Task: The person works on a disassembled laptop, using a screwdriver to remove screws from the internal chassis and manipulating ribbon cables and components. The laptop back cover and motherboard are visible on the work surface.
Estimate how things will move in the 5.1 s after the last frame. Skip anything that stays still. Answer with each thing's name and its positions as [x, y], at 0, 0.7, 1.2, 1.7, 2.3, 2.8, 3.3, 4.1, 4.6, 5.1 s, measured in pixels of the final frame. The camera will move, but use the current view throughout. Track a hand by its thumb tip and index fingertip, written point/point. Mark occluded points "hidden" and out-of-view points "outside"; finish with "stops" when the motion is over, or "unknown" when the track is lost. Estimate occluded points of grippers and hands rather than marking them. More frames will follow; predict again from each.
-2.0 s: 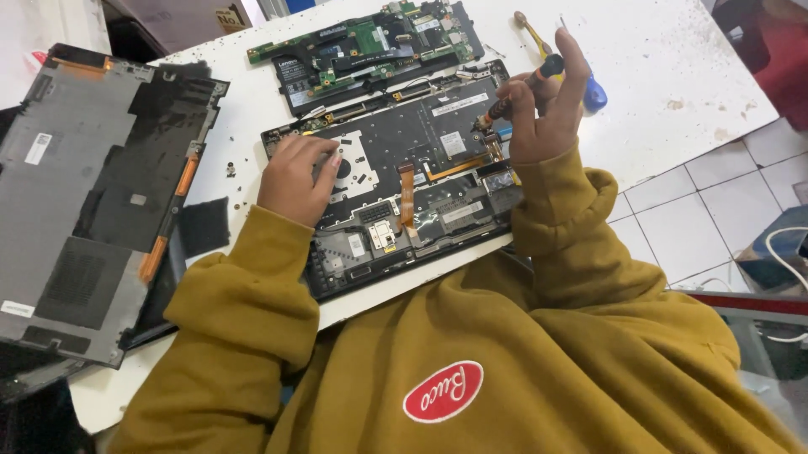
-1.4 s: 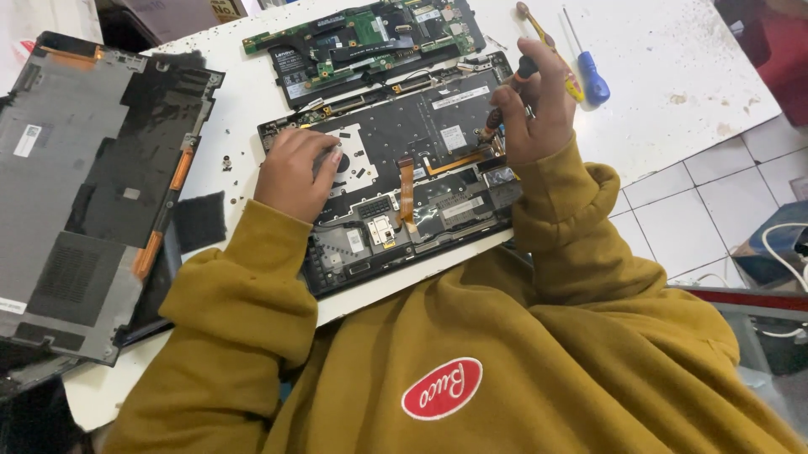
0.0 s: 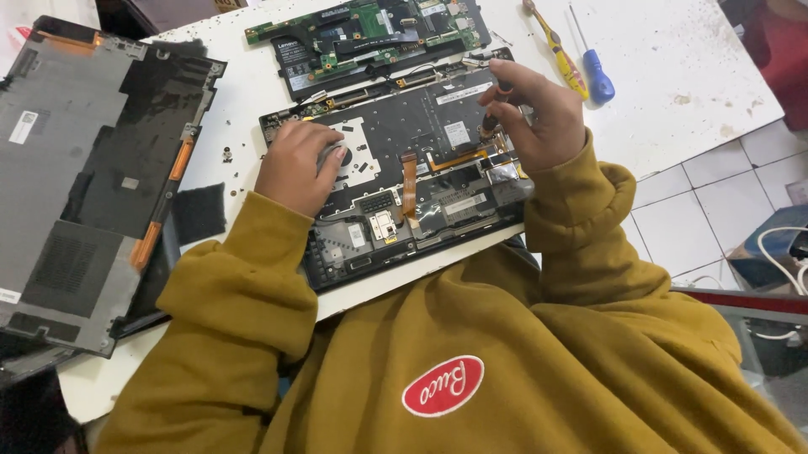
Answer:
orange and black screwdriver: [495, 111] [509, 102] [516, 102] [519, 101] [513, 105] [519, 103] [522, 103] [517, 103] [530, 101] [488, 126]
left hand: [341, 148]/[341, 138] [342, 149]/[340, 140] [342, 151]/[341, 140] [343, 152]/[342, 141] [343, 152]/[342, 143] [343, 152]/[342, 142] [343, 152]/[341, 141] [344, 152]/[342, 143] [346, 151]/[346, 139] [415, 188]/[407, 171]
right hand: [496, 98]/[496, 67] [516, 89]/[541, 41] [537, 86]/[544, 49] [527, 84]/[564, 39] [525, 90]/[545, 50] [537, 90]/[565, 37] [533, 84]/[569, 38] [531, 87]/[568, 37] [548, 82]/[588, 34] [504, 113]/[538, 64]

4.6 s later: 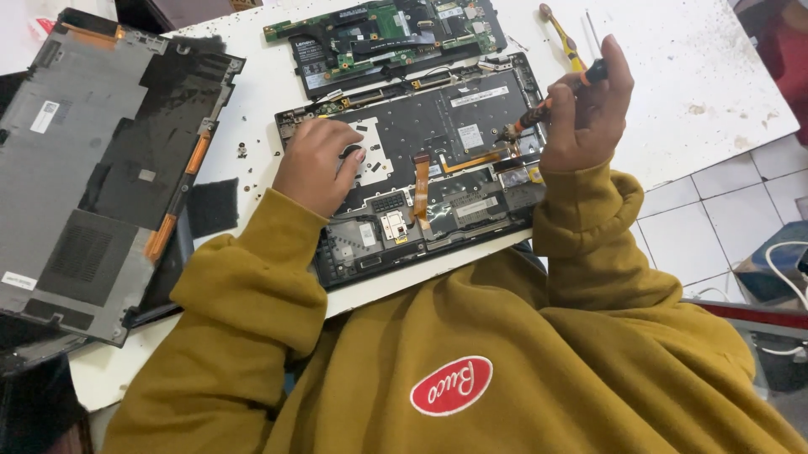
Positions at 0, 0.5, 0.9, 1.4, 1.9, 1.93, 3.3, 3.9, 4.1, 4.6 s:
orange and black screwdriver: [547, 106] [504, 129] [489, 136] [398, 162] [397, 167] [397, 168] [560, 62] [600, 33] [600, 55] [555, 72]
left hand: [360, 150]/[361, 138] [429, 189]/[421, 171] [420, 187]/[418, 179] [383, 152]/[395, 162] [383, 149]/[400, 159] [382, 149]/[400, 159] [378, 153]/[389, 148] stops
right hand: [565, 87]/[608, 41] [521, 117]/[558, 69] [513, 122]/[548, 77] [408, 160]/[392, 146] [405, 167]/[395, 156] [404, 167]/[395, 156] [563, 70]/[553, 74] [592, 37]/[587, 29] [606, 26]/outside [559, 55]/[598, 4]

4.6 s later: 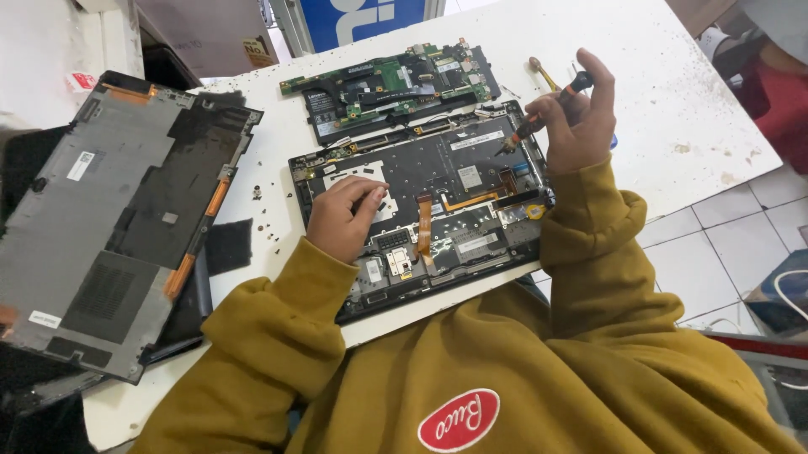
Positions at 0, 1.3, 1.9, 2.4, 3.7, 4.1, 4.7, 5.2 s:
orange and black screwdriver: [543, 115] [514, 127] [504, 131] [516, 125] stops
left hand: [378, 190]/[387, 187] [384, 193]/[390, 190] [386, 196]/[390, 192] [384, 198]/[389, 191] [388, 203]/[391, 197] [380, 195]/[383, 188] [345, 177]/[344, 163] [351, 180]/[350, 169]
right hand: [546, 100]/[577, 58] [510, 125]/[533, 65] [498, 125]/[515, 83] [524, 108]/[533, 72] [522, 113]/[548, 66] [520, 112]/[545, 69] [531, 114]/[552, 65] [517, 114]/[549, 63]

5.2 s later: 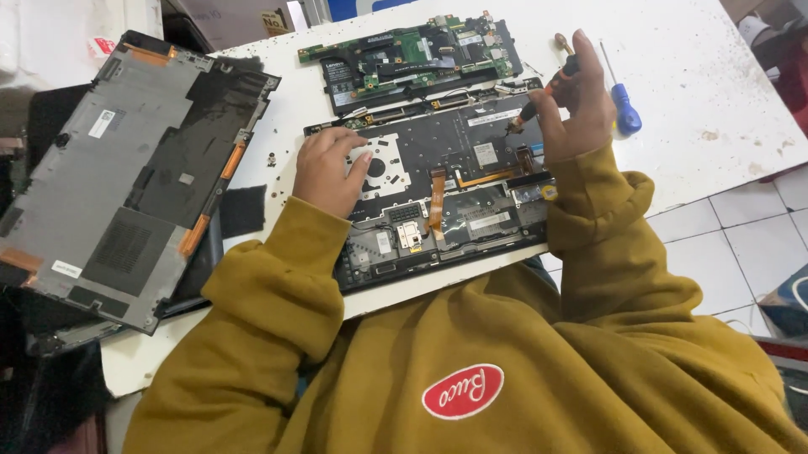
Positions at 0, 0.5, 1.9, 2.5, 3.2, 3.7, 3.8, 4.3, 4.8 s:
orange and black screwdriver: [538, 101] [535, 99] [558, 95] stops
right hand: [541, 91]/[580, 35] [542, 88]/[574, 40] [577, 83]/[595, 57] [573, 80]/[589, 56] [573, 81]/[591, 60] [576, 80]/[594, 55] [575, 79]/[594, 55] [574, 82]/[592, 59] [572, 78]/[588, 59]

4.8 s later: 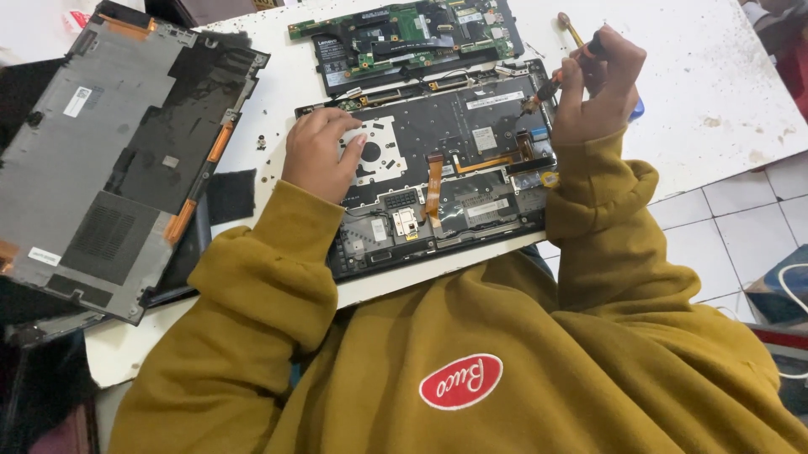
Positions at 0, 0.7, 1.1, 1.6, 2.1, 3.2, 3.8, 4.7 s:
right hand: [577, 60]/[595, 40] [569, 59]/[594, 41] [551, 69]/[579, 43] [551, 66]/[577, 42] [556, 58]/[584, 32] [590, 62]/[602, 44] [584, 64]/[591, 47] [573, 66]/[597, 34]

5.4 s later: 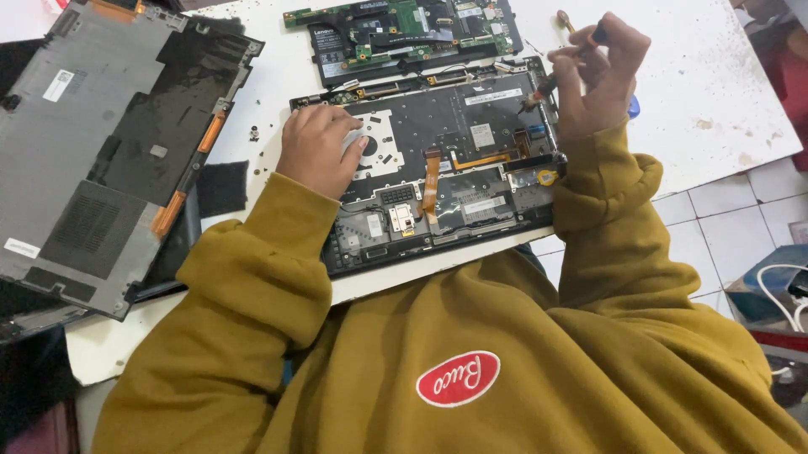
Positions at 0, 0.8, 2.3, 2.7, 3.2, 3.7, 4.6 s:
orange and black screwdriver: [558, 73] [568, 78] [557, 69] [562, 63] [579, 61] [571, 55] [544, 61]
right hand: [569, 61]/[601, 33] [581, 56]/[609, 41] [577, 38]/[597, 2] [581, 42]/outside [598, 41]/outside [582, 41]/[611, 6] [557, 31]/[564, 15]

